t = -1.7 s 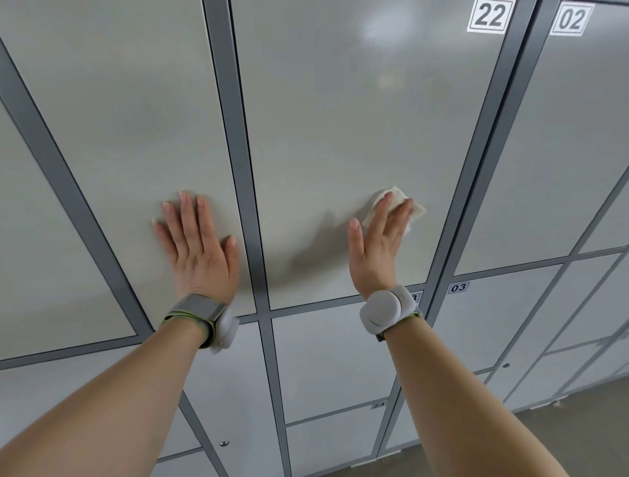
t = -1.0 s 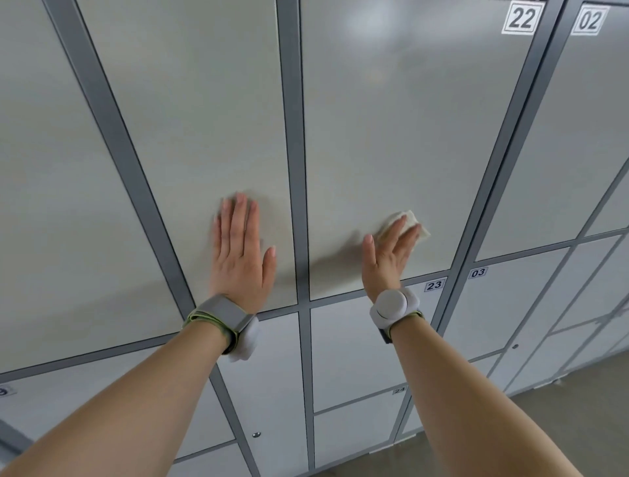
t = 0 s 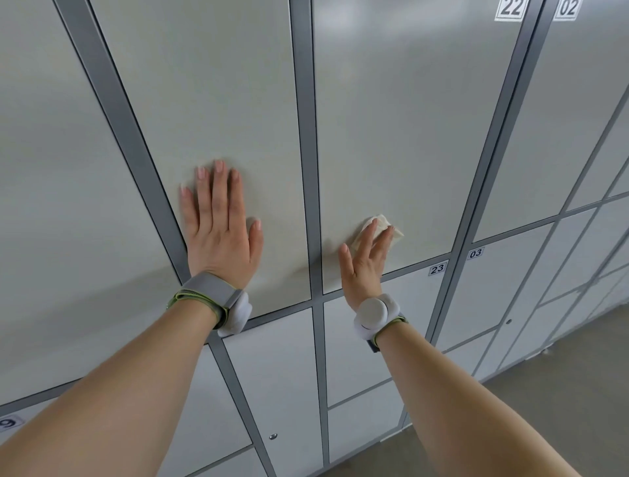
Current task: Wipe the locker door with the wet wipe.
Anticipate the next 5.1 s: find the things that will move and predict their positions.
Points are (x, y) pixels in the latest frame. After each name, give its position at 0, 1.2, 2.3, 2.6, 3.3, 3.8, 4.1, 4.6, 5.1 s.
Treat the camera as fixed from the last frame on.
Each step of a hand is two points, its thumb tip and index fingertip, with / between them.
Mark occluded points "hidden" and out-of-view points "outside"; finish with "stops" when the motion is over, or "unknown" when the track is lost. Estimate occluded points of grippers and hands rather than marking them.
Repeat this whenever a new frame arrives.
white wet wipe: (377, 234) (353, 272) (373, 255) (384, 276) (420, 234) (431, 226) (432, 256) (446, 250) (439, 256)
right hand: (342, 242)/(372, 219) (319, 276)/(352, 255) (338, 262)/(369, 240) (354, 275)/(384, 261) (390, 233)/(418, 221) (399, 225)/(429, 213) (405, 250)/(433, 242) (423, 238)/(447, 236) (416, 237)/(434, 242)

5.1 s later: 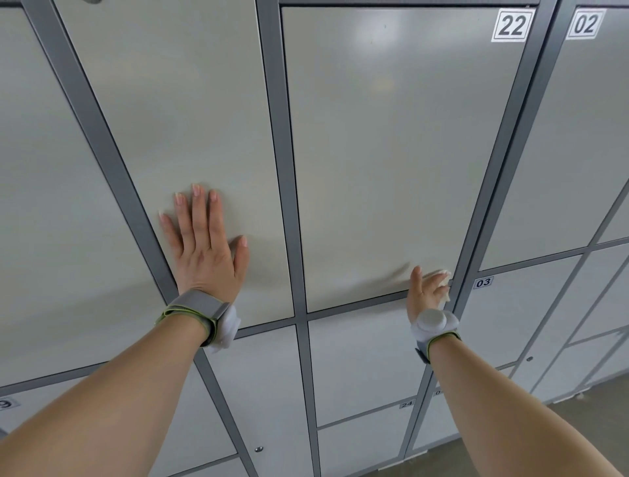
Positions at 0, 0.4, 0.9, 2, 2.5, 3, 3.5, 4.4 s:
white wet wipe: (436, 283) (418, 279) (369, 296) (281, 255) (273, 124) outside outside outside
left hand: (239, 228)/(204, 188) (237, 234)/(208, 189) (190, 256)/(176, 204) (135, 228)/(112, 169) (114, 152)/(79, 79) (63, 14)/outside outside outside
right hand: (411, 262)/(435, 268) (399, 267)/(427, 264) (348, 293)/(378, 283) (255, 282)/(277, 233) (243, 171)/(255, 110) (201, 5)/outside outside outside

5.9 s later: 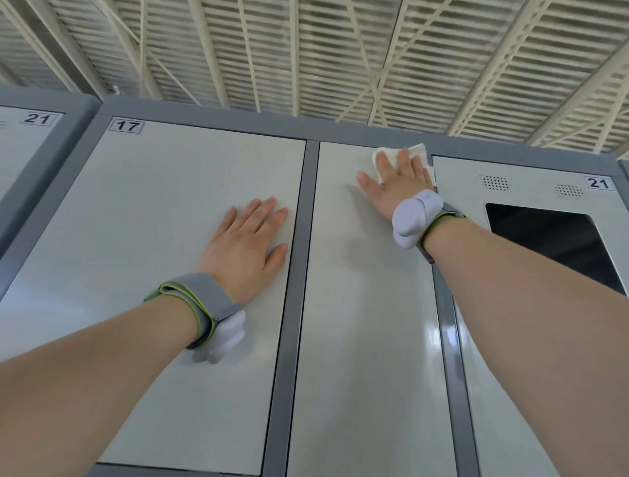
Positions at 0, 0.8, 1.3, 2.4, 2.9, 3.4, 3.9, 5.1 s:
white wet wipe: (403, 165) (336, 169) (327, 166) (317, 205) (331, 216) (358, 213) (357, 205) (331, 274)
left hand: (284, 243)/(284, 203) (237, 226)/(238, 186) (235, 226)/(238, 187) (236, 227)/(236, 191) (234, 236)/(231, 199) (231, 234)/(229, 201) (235, 262)/(223, 221) (235, 279)/(219, 234)
right hand: (360, 179)/(376, 154) (306, 190)/(311, 162) (296, 187)/(302, 163) (290, 234)/(292, 201) (307, 250)/(305, 208) (317, 245)/(328, 201) (311, 233)/(325, 195) (303, 331)/(296, 271)

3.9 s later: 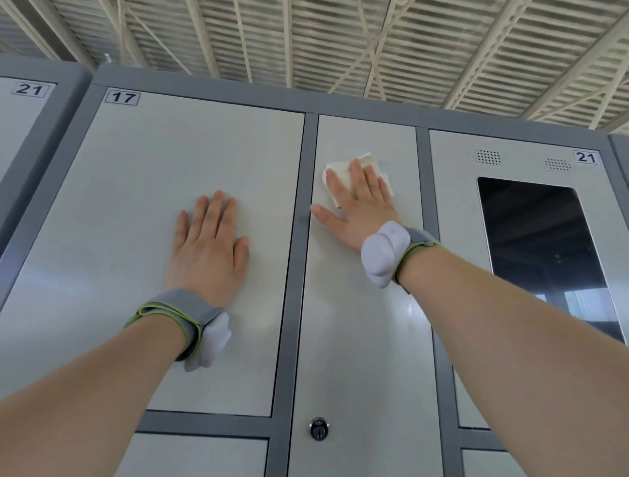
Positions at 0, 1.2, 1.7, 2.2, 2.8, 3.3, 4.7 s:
white wet wipe: (357, 180) (332, 246) (395, 208) (336, 271) (353, 257) (385, 246) (361, 312)
left hand: (242, 235)/(228, 196) (243, 251)/(225, 209) (241, 261)/(222, 219) (242, 269)/(222, 227) (241, 275)/(221, 230) (239, 292)/(222, 247) (233, 324)/(219, 277)
right hand: (313, 207)/(325, 170) (308, 296)/(299, 244) (353, 228)/(366, 192) (314, 318)/(303, 266) (317, 303)/(318, 247) (348, 270)/(357, 229) (319, 371)/(333, 299)

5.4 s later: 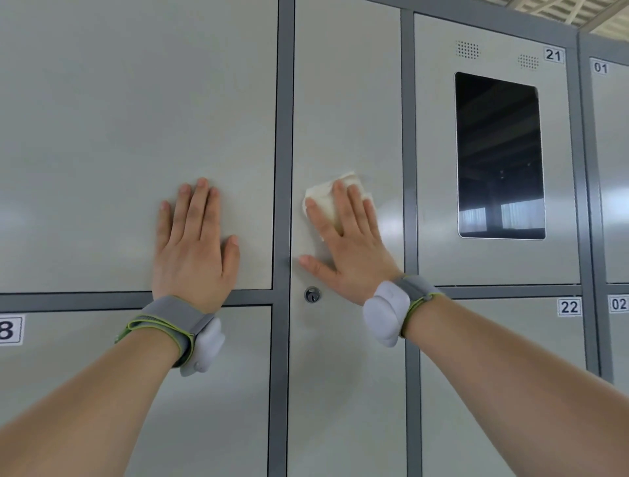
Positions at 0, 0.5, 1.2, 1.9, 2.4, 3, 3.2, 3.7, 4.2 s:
white wet wipe: (337, 204) (342, 169) (358, 204) (365, 226) (383, 248) (396, 234) (392, 269) (382, 246) (369, 261)
left hand: (228, 231)/(207, 188) (228, 238)/(210, 196) (228, 245)/(208, 202) (228, 250)/(210, 205) (228, 252)/(210, 207) (231, 254)/(214, 209) (228, 252)/(212, 209) (232, 273)/(213, 226) (234, 281)/(214, 234)
right hand: (298, 253)/(308, 197) (300, 206)/(315, 156) (329, 245)/(331, 194) (337, 270)/(340, 218) (340, 289)/(365, 236) (345, 262)/(378, 214) (344, 309)/(376, 254) (338, 283)/(357, 228) (341, 302)/(344, 247)

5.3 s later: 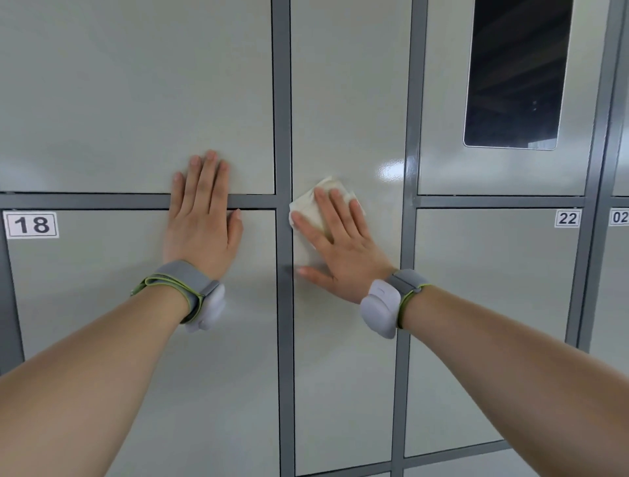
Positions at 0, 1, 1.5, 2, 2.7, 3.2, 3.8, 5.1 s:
white wet wipe: (325, 208) (340, 180) (360, 198) (367, 213) (379, 206) (377, 221) (359, 211) (319, 245)
left hand: (232, 206)/(218, 159) (235, 208)/(218, 163) (235, 214)/(217, 171) (238, 229)/(218, 185) (241, 237)/(219, 194) (242, 241)/(220, 197) (243, 246)/(223, 203) (240, 279)/(225, 237)
right hand: (296, 260)/(296, 209) (304, 228)/(312, 173) (325, 240)/(333, 189) (335, 252)/(340, 203) (343, 243)/(356, 192) (343, 255)/(360, 204) (328, 245)/(338, 198) (292, 294)/(294, 244)

